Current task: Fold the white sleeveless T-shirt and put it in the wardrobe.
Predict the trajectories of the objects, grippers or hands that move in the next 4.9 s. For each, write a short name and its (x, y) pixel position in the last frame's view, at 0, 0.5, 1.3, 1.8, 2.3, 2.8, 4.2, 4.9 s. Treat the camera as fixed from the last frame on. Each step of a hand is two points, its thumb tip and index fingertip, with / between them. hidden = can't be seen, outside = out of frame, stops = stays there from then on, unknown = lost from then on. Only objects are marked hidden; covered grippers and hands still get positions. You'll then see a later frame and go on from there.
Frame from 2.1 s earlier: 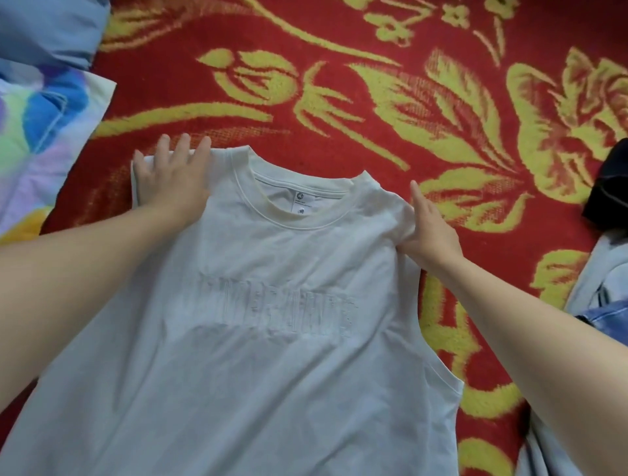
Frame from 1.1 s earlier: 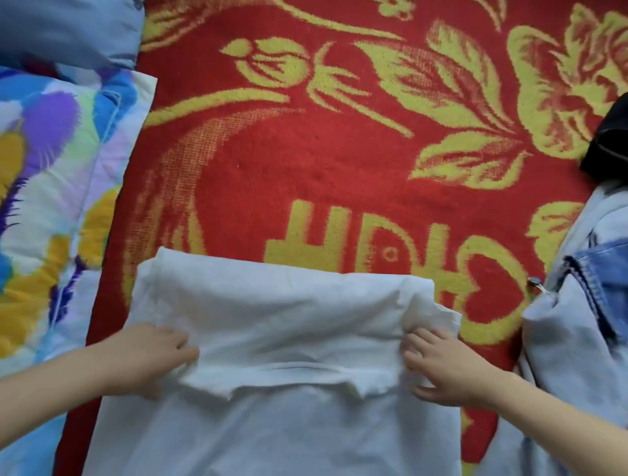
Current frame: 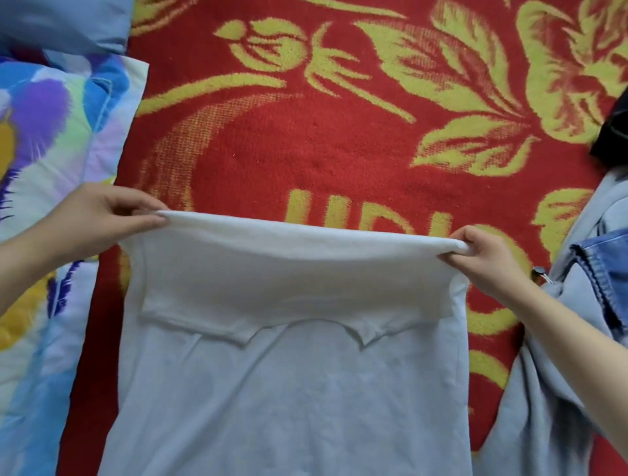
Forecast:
white sleeveless T-shirt: (294, 348) (287, 425) (286, 444) (288, 444) (285, 428) (278, 440) (279, 416) (184, 466)
left hand: (165, 219)/(168, 214) (140, 439)/(159, 429) (135, 316)/(133, 321) (174, 347)/(174, 289) (125, 316)/(103, 318) outside outside/(259, 456) outside/(7, 473)
right hand: (441, 257)/(446, 254) (435, 412)/(434, 398) (442, 348)/(455, 360) (414, 349)/(416, 302) (488, 336)/(496, 348) outside (433, 426)/(444, 412) outside/(133, 422)

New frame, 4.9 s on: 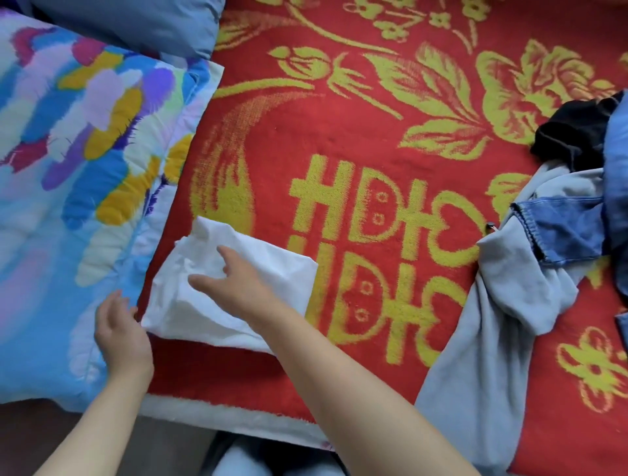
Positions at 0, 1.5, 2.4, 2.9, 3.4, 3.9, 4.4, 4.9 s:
white sleeveless T-shirt: (245, 275) (231, 302) hidden hidden outside outside outside outside
left hand: (118, 299)/(122, 289) (186, 335)/(186, 310) unknown
right hand: (192, 279)/(215, 249) (296, 275)/(264, 258) unknown

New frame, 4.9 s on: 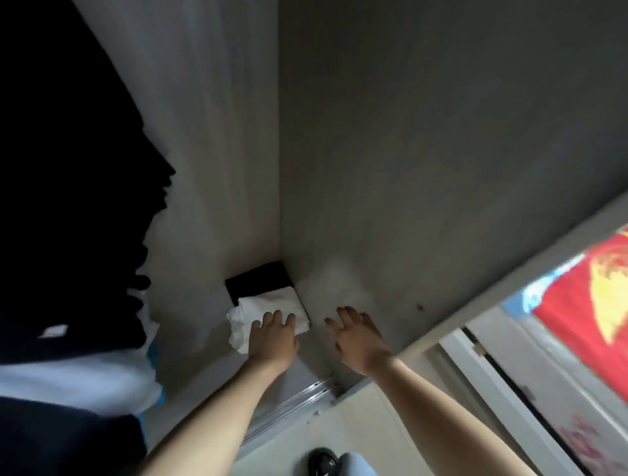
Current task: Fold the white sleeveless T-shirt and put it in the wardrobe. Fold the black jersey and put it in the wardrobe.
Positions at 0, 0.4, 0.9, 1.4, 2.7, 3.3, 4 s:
left hand: (294, 333)/(291, 312) (316, 465)/(329, 414) outside unknown
right hand: (337, 338)/(325, 310) (448, 454)/(433, 393) unknown

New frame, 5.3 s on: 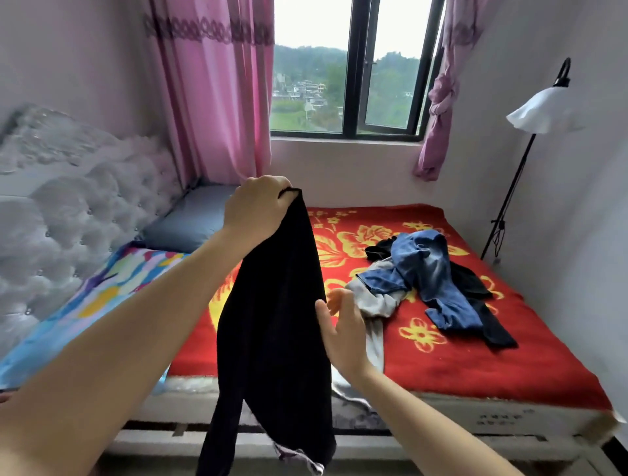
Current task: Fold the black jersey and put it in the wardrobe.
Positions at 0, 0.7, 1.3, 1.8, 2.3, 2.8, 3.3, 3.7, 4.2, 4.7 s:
black number 23 jersey: (277, 334) (255, 298) (262, 311) (263, 366) (263, 366) (280, 350) (271, 297) (267, 311) stops
left hand: (293, 182)/(290, 190) (213, 178)/(213, 189) (156, 253)/(154, 260) (225, 293)/(220, 292) (257, 294)/(254, 296) (273, 295)/(270, 300) (246, 243)/(238, 240) (230, 323)/(214, 314) (194, 343)/(188, 347) (196, 343)/(197, 338)
right hand: (317, 300)/(326, 298) (325, 269)/(325, 274) (243, 194)/(247, 187) (303, 281)/(307, 284) (315, 290)/(317, 291) (310, 301)/(318, 299) (319, 253)/(330, 247) (289, 324)/(306, 317) (275, 334)/(278, 334) (303, 349)/(305, 347)

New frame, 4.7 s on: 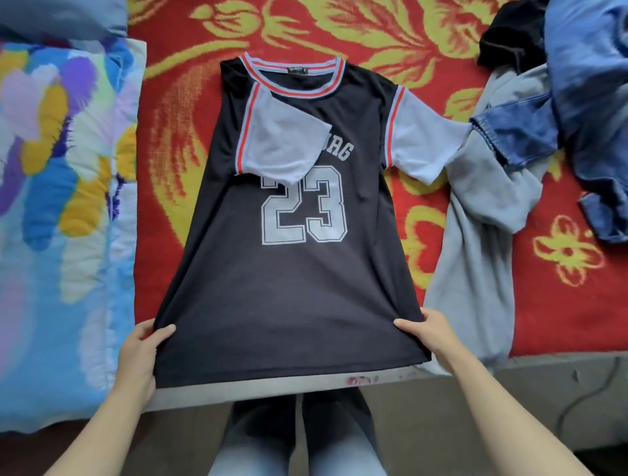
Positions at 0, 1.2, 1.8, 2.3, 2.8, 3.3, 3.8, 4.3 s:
left hand: (172, 327)/(170, 322) (238, 204)/(220, 174) (183, 217)/(172, 193) (300, 203)/(291, 177) (308, 192)/(292, 173) (302, 183)/(287, 170) (302, 181)/(288, 168) (223, 128)/(214, 103)
right hand: (393, 323)/(396, 319) (308, 195)/(331, 184) (289, 156)/(286, 129) (407, 176)/(410, 189) (422, 134)/(424, 137) (357, 212)/(358, 174) (391, 213)/(367, 187) (365, 116)/(363, 88)

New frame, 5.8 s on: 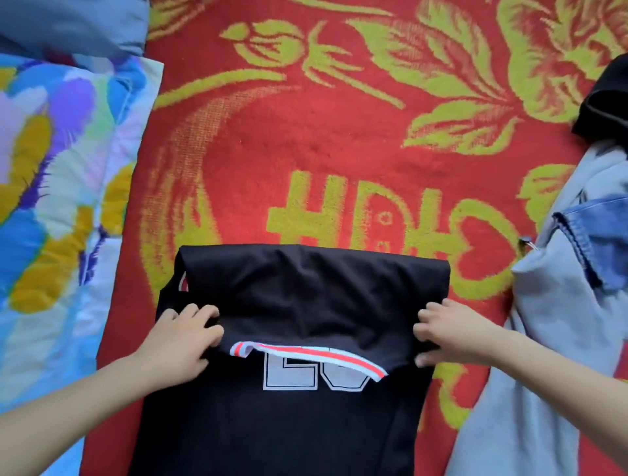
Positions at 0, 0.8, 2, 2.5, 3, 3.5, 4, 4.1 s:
black number 23 jersey: (294, 363) (297, 330) (285, 390) (286, 390) (289, 390) (295, 405) (295, 401) (300, 400)
left hand: (215, 370)/(222, 344) (204, 205)/(198, 201) (190, 416)/(219, 376) (187, 433)/(206, 383) outside/(236, 435) (183, 374)/(183, 331) (182, 322)/(194, 286) (168, 305)/(168, 304)
right hand: (418, 360)/(426, 336) (440, 226)/(457, 227) outside/(404, 475) (428, 453)/(436, 426) outside/(475, 475) (421, 366)/(433, 327) (415, 336)/(426, 330) (423, 322)/(437, 316)

